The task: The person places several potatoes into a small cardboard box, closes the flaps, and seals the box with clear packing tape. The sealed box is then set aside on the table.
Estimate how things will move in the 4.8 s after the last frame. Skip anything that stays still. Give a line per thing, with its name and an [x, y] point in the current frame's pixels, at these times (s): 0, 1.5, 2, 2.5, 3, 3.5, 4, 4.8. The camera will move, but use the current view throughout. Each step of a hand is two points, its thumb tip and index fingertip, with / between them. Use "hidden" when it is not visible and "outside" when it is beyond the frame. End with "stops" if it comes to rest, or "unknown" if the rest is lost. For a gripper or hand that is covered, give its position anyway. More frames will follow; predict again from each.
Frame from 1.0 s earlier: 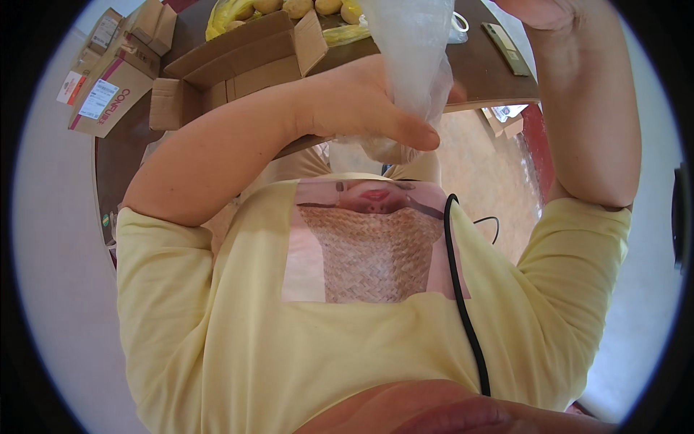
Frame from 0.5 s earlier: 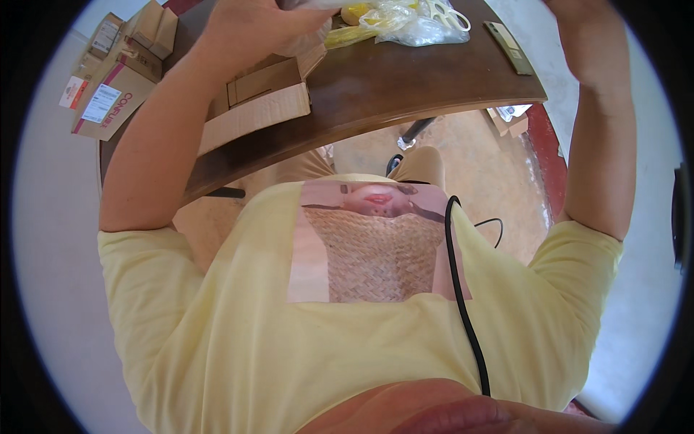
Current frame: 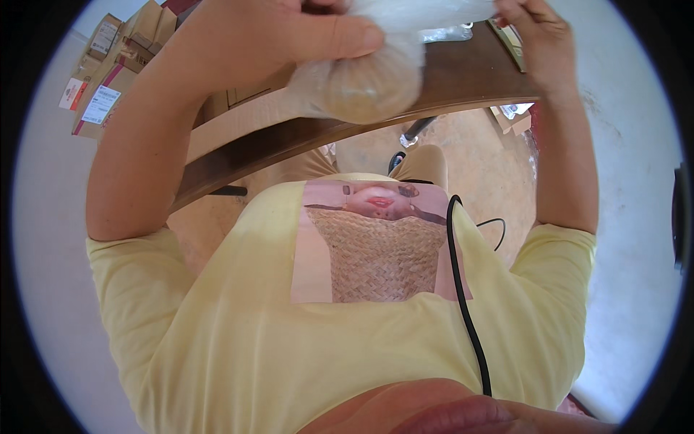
potato wrapped in a clear plastic bag: [367, 85] [388, 10] [376, 61] [375, 115] [379, 105] [336, 52] [285, 55] [301, 75]
left hand: [368, 33]/[343, 38] outside/[363, 3] [369, 40]/[365, 32] [364, 86]/[380, 69] [360, 120]/[391, 73] [325, 50]/[334, 18] [285, 54]/[286, 46] [302, 67]/[296, 72]
right hand: [492, 4]/[488, 5] [363, 26]/[355, 40] [391, 44]/[397, 47] [383, 85]/[372, 76] [382, 63]/[357, 51] [341, 59]/[330, 47] [338, 15]/outside [336, 79]/[329, 86]

